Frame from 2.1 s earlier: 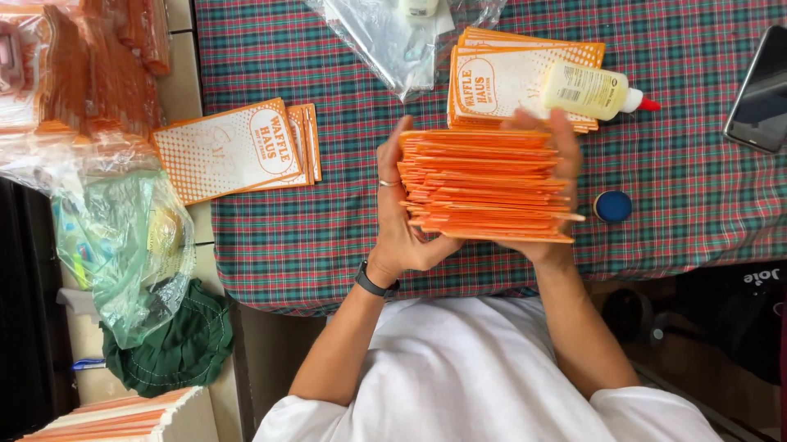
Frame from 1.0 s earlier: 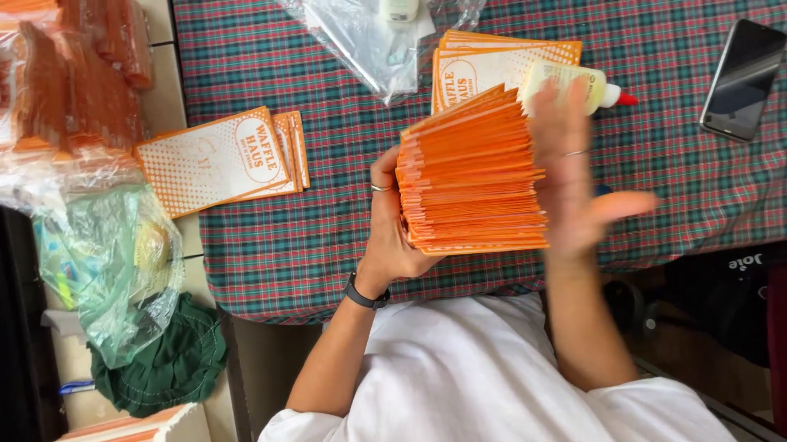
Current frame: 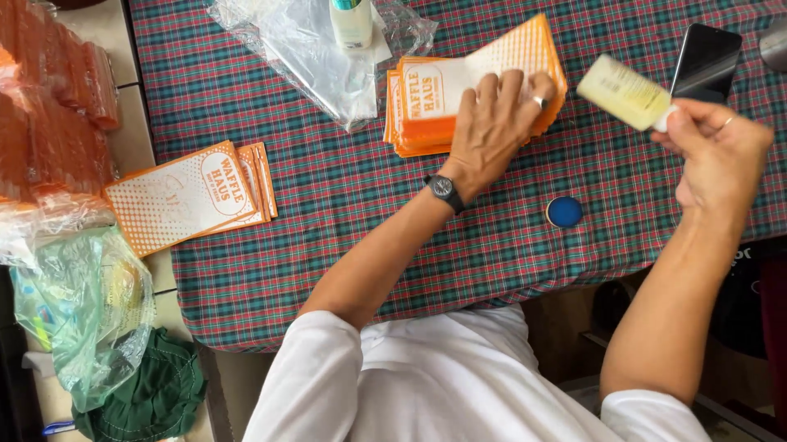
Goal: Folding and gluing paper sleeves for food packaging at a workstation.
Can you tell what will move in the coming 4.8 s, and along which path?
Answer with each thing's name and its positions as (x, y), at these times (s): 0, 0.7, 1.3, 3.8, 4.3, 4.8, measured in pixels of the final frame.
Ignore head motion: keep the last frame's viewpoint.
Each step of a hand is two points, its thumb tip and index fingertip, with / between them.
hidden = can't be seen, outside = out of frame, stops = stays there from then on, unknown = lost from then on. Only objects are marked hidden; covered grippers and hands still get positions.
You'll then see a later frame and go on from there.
thick stack of orange paper sleeves: (477, 88) (472, 87) (476, 99) (451, 180) (457, 216) (396, 179)
glue bottle with red nozzle: (630, 95) (584, 115) (604, 123) stops
left hand: (514, 86)/(531, 77) (532, 137)/(518, 85) (493, 104)/(486, 51) (450, 177)/(413, 123) (442, 180)/(447, 169) (378, 201)/(344, 166)
right hand: (664, 112)/(668, 103) (620, 110)/(599, 104) (499, 120)/(521, 123) unknown

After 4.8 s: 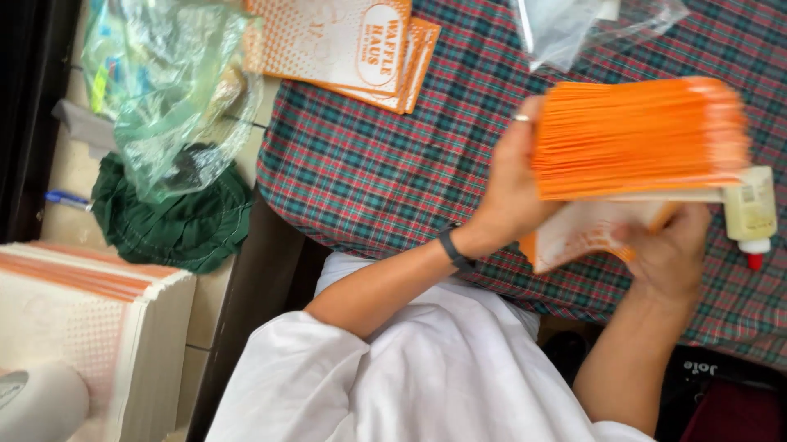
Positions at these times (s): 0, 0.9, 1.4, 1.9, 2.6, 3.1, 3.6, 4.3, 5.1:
thick stack of orange paper sleeves: (637, 153) (631, 156) (623, 135) (607, 135) (607, 98) (640, 124) (626, 188) stops
glue bottle with red nozzle: (750, 209) (750, 209) (750, 209) (750, 209) (750, 209) (745, 191) (726, 226) (748, 261) (748, 261)
single Waffle Haus paper sleeve: hidden hidden hidden hidden hidden hidden (600, 176) (549, 235) (547, 231)
left hand: (606, 165)/(580, 108) (588, 177)/(568, 119) (583, 97)/(602, 83) (634, 187)/(652, 91) (617, 176)/(633, 105) (634, 187)/(661, 126) (607, 218)/(628, 206) (539, 274)/(545, 267) (542, 273)/(545, 260)
right hand: (615, 227)/(643, 162) (613, 185)/(659, 170) (551, 226)/(586, 184) (682, 94)/(721, 26) (640, 120)/(670, 65) (748, 180)/(779, 161) (697, 231)/(739, 225) (597, 295)/(601, 290) (621, 290)/(612, 276)

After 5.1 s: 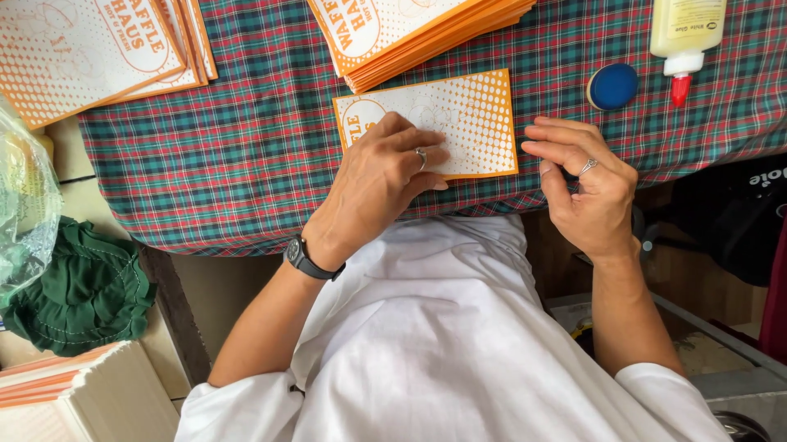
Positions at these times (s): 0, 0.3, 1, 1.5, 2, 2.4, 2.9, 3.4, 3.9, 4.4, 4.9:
glue bottle with red nozzle: (686, 31) (686, 31) (686, 31) (686, 31) (686, 31) (686, 31) (692, 4) (680, 57) (599, 81) (760, 141) (691, 135)
single Waffle Haus paper sleeve: (425, 129) (424, 132) (424, 132) (424, 135) (424, 136) (424, 136) (429, 135) (419, 96) (419, 100) (414, 105) (416, 98)
left hand: (445, 182)/(442, 164) (443, 158)/(438, 146) (458, 161)/(478, 136) (488, 144)/(495, 112) (488, 200)/(499, 107) (487, 200)/(498, 109) (501, 175)/(481, 122) (485, 163)/(475, 86) (483, 198)/(476, 83) (477, 204)/(473, 89) (485, 199)/(475, 82)
right hand: (544, 154)/(521, 144) (554, 151)/(527, 152) (541, 152)/(510, 111) (505, 183)/(508, 181) (501, 160)/(505, 148) (502, 166)/(510, 146) (685, 20)/outside (667, 76)/(714, 25) (583, 88)/(625, 62) outside (660, 154)/(722, 128)

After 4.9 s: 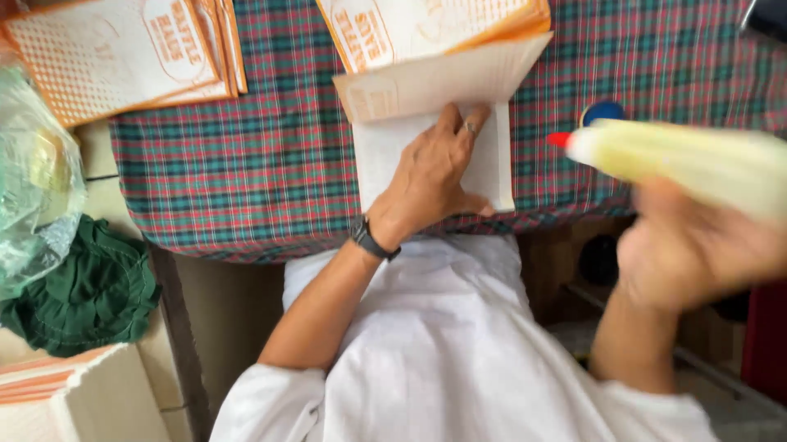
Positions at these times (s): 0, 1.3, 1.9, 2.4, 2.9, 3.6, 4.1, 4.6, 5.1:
glue bottle with red nozzle: (676, 162) (589, 125) (600, 102) (588, 124) (584, 169) (578, 179) (422, 207) (656, 123) (652, 129)
left hand: (491, 217)/(487, 111) (480, 229)/(476, 121) (466, 165)/(477, 115) (482, 226)/(476, 115) (479, 224)/(477, 116) (457, 199)/(479, 130) (455, 146)/(479, 133) (467, 175)/(465, 184) (405, 112)/(331, 25)
right hand: (650, 178)/(702, 158) (575, 131)/(614, 116) (587, 109)/(631, 90) (573, 132)/(609, 116) (572, 178)/(607, 158) (563, 190)/(599, 173) (426, 212)/(451, 184) (684, 110)/(698, 93) (593, 98)/(597, 61)

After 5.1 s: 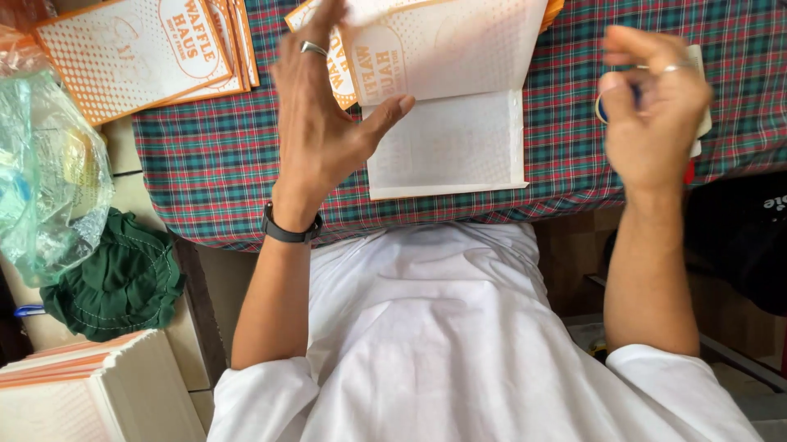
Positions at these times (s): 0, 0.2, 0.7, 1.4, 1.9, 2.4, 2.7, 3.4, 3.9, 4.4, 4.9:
single Waffle Haus paper sleeve: (445, 98) (450, 106) (447, 138) stops
left hand: (411, 92)/(332, 3) (414, 118)/(376, 49) (420, 192)/(417, 184) (416, 186)/(419, 184) (416, 191)/(421, 186) (418, 193)/(421, 189) (416, 193)/(422, 191) (413, 193)/(422, 188) (409, 193)/(421, 188) (406, 196)/(421, 186) (413, 193)/(419, 189)
right hand: (611, 71)/(616, 30) (564, 87)/(568, 40) (550, 160)/(547, 143) (514, 176)/(516, 165) (517, 178)/(512, 174) (516, 179)/(514, 180) (515, 179)/(516, 176) (513, 180)/(514, 178) (518, 178)/(518, 181) (516, 179)/(520, 178) (517, 179)/(516, 183)

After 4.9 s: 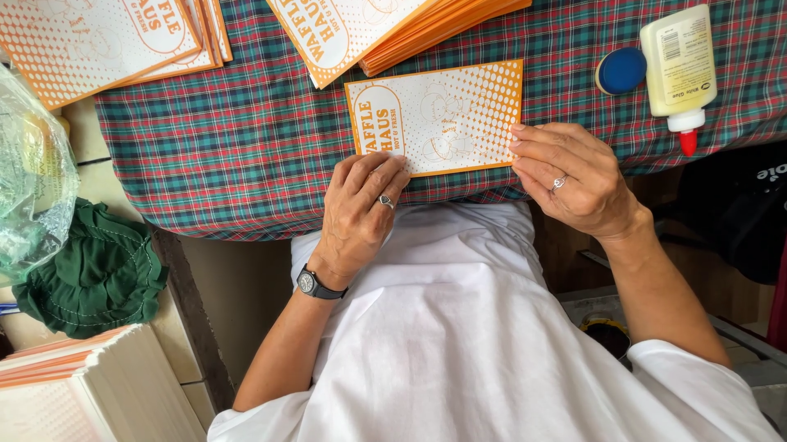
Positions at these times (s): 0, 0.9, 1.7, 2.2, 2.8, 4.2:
single Waffle Haus paper sleeve: (434, 119) (433, 120) (435, 122) (431, 124) (431, 124) (458, 242)
left hand: (401, 177)/(408, 172) (401, 184)/(405, 171) (388, 194)/(397, 174) (344, 193)/(343, 182) (471, 120)/(471, 88) (386, 247)/(375, 239)
right hand: (510, 159)/(510, 163) (519, 172)/(513, 168) (500, 156)/(501, 136) (499, 170)/(491, 79) (499, 170)/(490, 77) (541, 219)/(558, 206)

